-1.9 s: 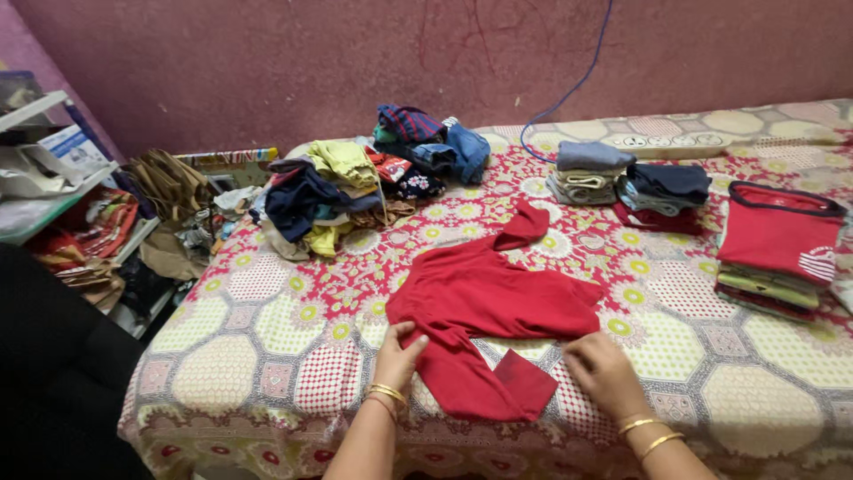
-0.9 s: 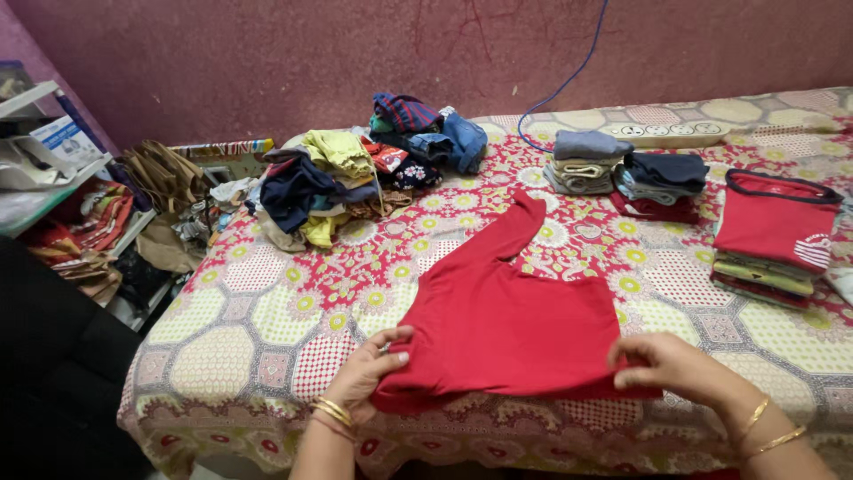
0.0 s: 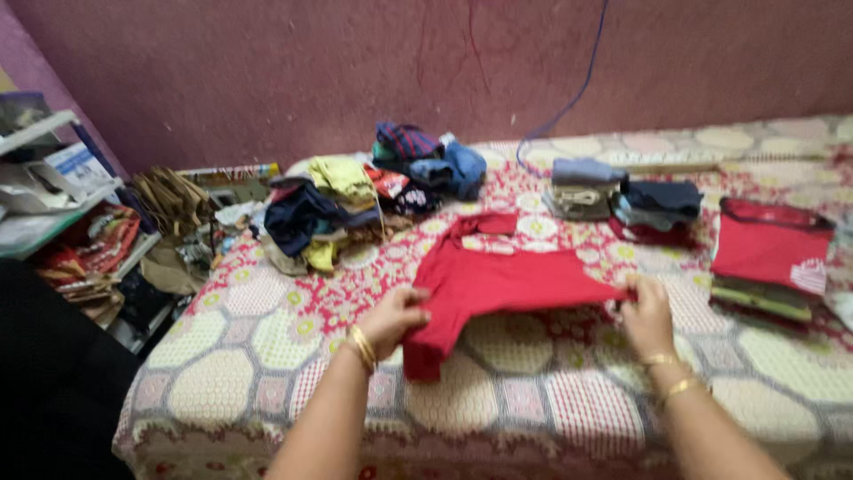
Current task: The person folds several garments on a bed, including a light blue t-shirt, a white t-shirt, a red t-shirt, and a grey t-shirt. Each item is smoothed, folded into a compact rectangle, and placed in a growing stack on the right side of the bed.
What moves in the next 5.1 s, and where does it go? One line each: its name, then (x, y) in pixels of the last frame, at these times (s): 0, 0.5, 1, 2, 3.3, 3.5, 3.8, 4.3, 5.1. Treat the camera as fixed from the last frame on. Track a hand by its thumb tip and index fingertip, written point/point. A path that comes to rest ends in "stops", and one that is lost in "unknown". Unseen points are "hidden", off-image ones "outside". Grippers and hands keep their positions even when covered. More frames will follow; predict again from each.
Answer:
dark red long-sleeve penguin shirt: (507, 283) (511, 313) (514, 324) (504, 332) (509, 309) (509, 312) (505, 316) (506, 348) (508, 354)
left hand: (429, 314)/(434, 294) (453, 397)/(443, 354) (411, 361)/(395, 352) (430, 404)/(405, 398) (407, 320)/(394, 316) (416, 329)/(402, 320) (409, 340)/(396, 325) (392, 393)/(394, 370) (427, 404)/(403, 370)
right hand: (629, 301)/(626, 281) (613, 331)/(619, 327) (625, 355)/(633, 334) (617, 402)/(630, 384) (617, 329)/(621, 310) (614, 345)/(614, 333) (615, 354)/(611, 340) (624, 378)/(620, 353) (594, 373)/(610, 345)

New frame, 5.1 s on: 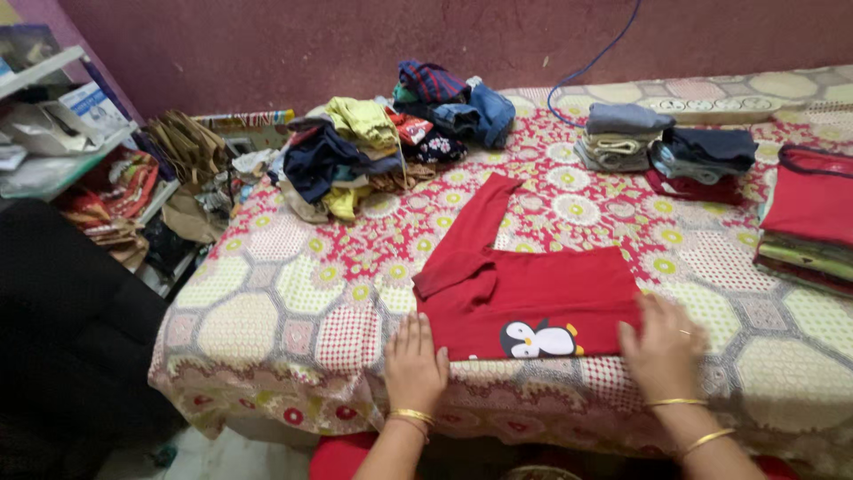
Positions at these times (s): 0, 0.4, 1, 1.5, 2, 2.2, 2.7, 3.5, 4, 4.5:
dark red long-sleeve penguin shirt: (526, 301) (540, 296) (509, 295) (529, 297) (524, 296) (520, 295) (525, 294) (521, 303) (530, 311) (530, 318)
left hand: (443, 347)/(419, 313) (445, 345)/(419, 312) (441, 341)/(410, 309) (426, 342)/(428, 328) (429, 343)/(438, 335) (485, 335)/(486, 314) (501, 298)/(464, 270) (442, 259)/(424, 254) (430, 282)/(420, 276) (431, 312)/(422, 308)
right hand: (615, 322)/(633, 295) (432, 286)/(426, 270) (560, 266)/(564, 256) (627, 280)/(619, 271) (624, 321)/(619, 286) (590, 303)/(595, 281) (549, 301)/(563, 270) (598, 264)/(602, 252) (650, 288)/(647, 278) (659, 308)/(642, 302)

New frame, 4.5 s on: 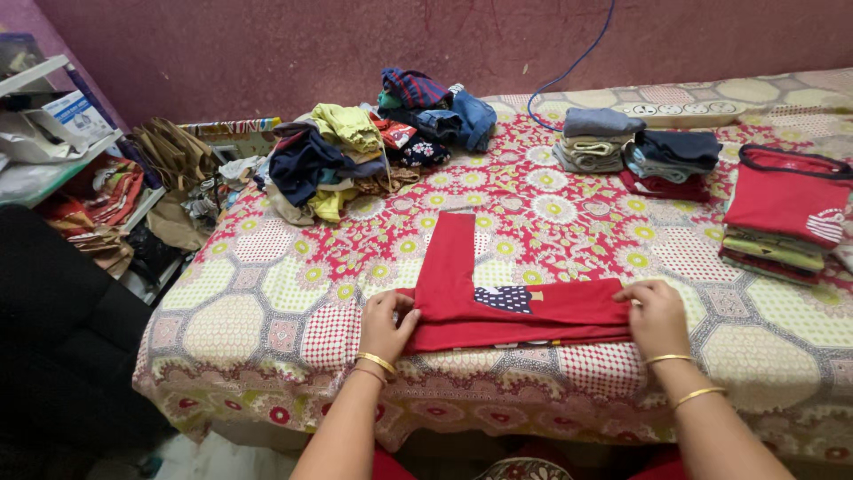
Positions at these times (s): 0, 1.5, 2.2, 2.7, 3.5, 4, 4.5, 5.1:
dark red long-sleeve penguin shirt: (513, 316) (503, 309) (518, 320) (521, 319) (521, 321) (515, 317) (465, 316) (449, 314)
left hand: (417, 313)/(409, 309) (419, 330)/(412, 311) (423, 303)/(420, 297) (431, 303)/(419, 300) (459, 319)/(437, 285) (406, 277)/(415, 269) (427, 294)/(427, 286) (455, 303)/(446, 283)
right hand: (635, 303)/(619, 297) (536, 256)/(529, 231) (612, 302)/(614, 283) (624, 307)/(613, 286) (600, 305)/(628, 281) (588, 288)/(602, 285) (505, 273)/(501, 263) (463, 326)/(457, 308)

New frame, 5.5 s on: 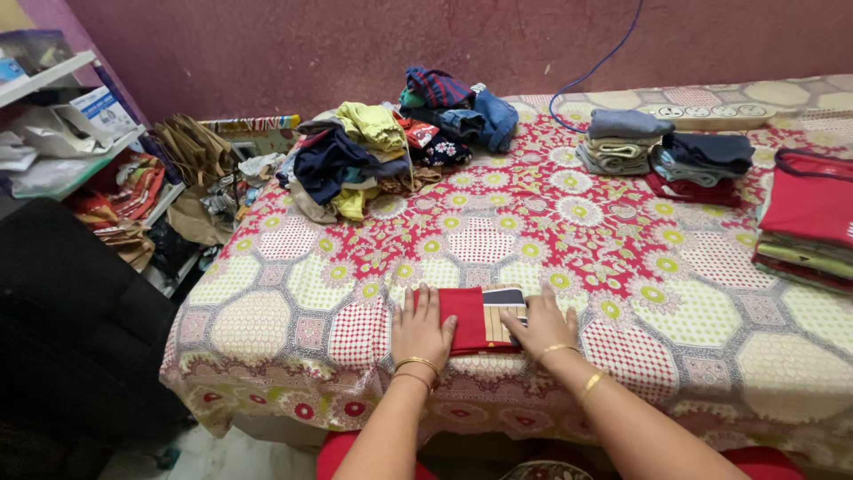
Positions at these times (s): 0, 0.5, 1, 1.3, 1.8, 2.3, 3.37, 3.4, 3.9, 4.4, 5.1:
dark red long-sleeve penguin shirt: (472, 319) (538, 276) (719, 157) (715, 218) (714, 229) stops
orange-red printed t-shirt: (416, 132) (416, 132) (416, 132) (416, 132) (416, 132) (416, 132) (413, 132) (416, 133) (468, 206) (496, 273) (527, 295)
left hand: (453, 315)/(431, 286) (499, 284)/(480, 267) (531, 308)/(509, 274) (528, 307)/(508, 273) (474, 281)/(450, 258) (455, 281)/(436, 259) (455, 263)/(454, 258) (454, 263)/(452, 257) (461, 274)/(451, 254) (489, 300)/(479, 294) (496, 251)/(496, 208)
right hand: (504, 315)/(530, 303) (558, 249)/(562, 238) (721, 164)/(721, 162) (699, 266)/(698, 248) (524, 298)/(529, 275) (478, 245)/(481, 226) (425, 141)/(428, 139) (431, 143)/(434, 141) (527, 258)/(525, 258) (520, 355)/(513, 345) (581, 301)/(545, 259)

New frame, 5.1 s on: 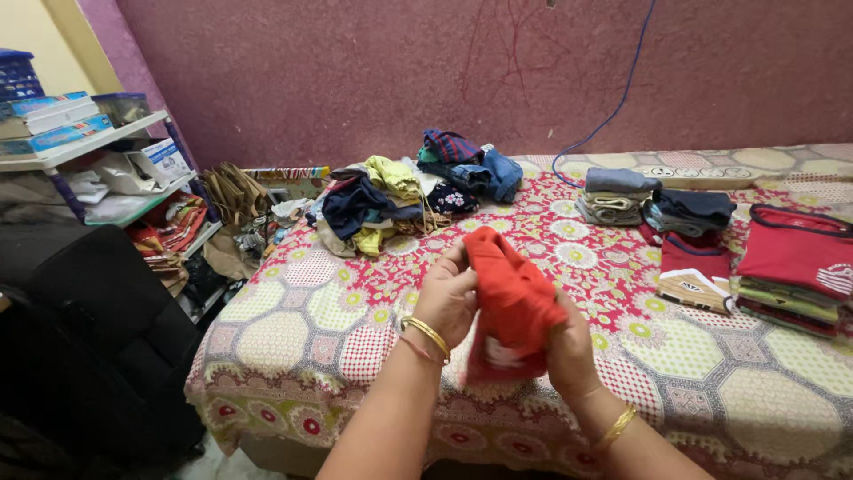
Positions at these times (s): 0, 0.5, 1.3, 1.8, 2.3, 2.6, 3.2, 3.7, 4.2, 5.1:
orange-red printed t-shirt: (509, 304) (515, 324) (498, 311) (498, 295) (516, 291) (543, 262) (543, 198) (525, 311) (530, 304) (521, 316)
left hand: (487, 271)/(487, 236) (515, 274)/(513, 233) (499, 219)/(509, 220) (490, 204)/(502, 204) (446, 199)/(454, 201) (432, 220)/(433, 221) (438, 189)/(446, 184) (427, 375)/(451, 358) (448, 311)/(449, 311) (443, 348)/(445, 339)
right hand: (557, 314)/(531, 283) (524, 288)/(517, 261) (519, 307)/(506, 291) (519, 265)/(514, 264) (611, 285)/(603, 277) (678, 229)/(667, 220) (637, 208)/(639, 201) (647, 386)/(632, 367) (624, 335)/(618, 327) (614, 345)/(611, 338)

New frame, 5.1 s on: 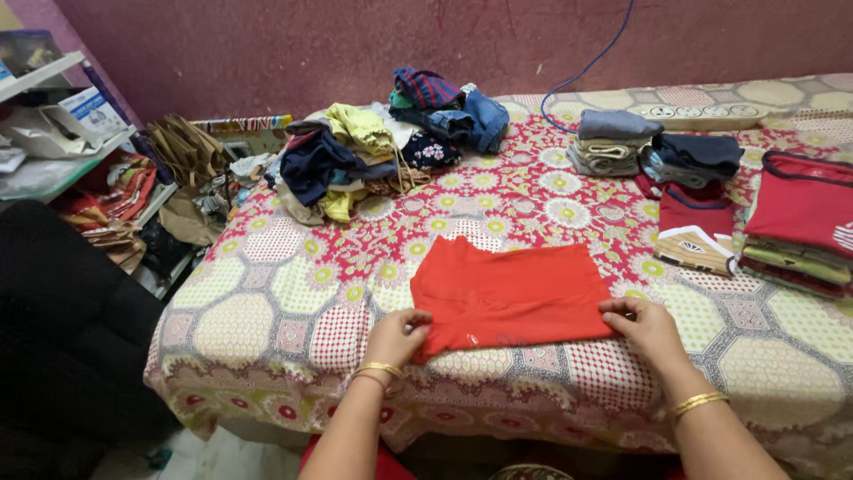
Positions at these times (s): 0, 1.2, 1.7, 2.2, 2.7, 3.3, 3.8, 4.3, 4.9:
orange-red printed t-shirt: (509, 296) (514, 304) (508, 306) (512, 312) (516, 312) (509, 316) (516, 319) (509, 317) (476, 320)
left hand: (425, 330)/(426, 320) (451, 333)/(424, 306) (464, 287)/(435, 264) (454, 259)/(429, 258) (438, 286)/(433, 272) (447, 310)/(453, 306) (452, 324)/(427, 291) (425, 277)/(440, 279) (459, 328)/(434, 284)
right hand: (608, 318)/(604, 309) (591, 322)/(620, 294) (541, 287)/(560, 259) (560, 269)/(572, 247) (613, 283)/(604, 271) (579, 295)/(569, 278) (583, 304)/(610, 282) (573, 287)/(590, 274) (523, 309)/(520, 293)

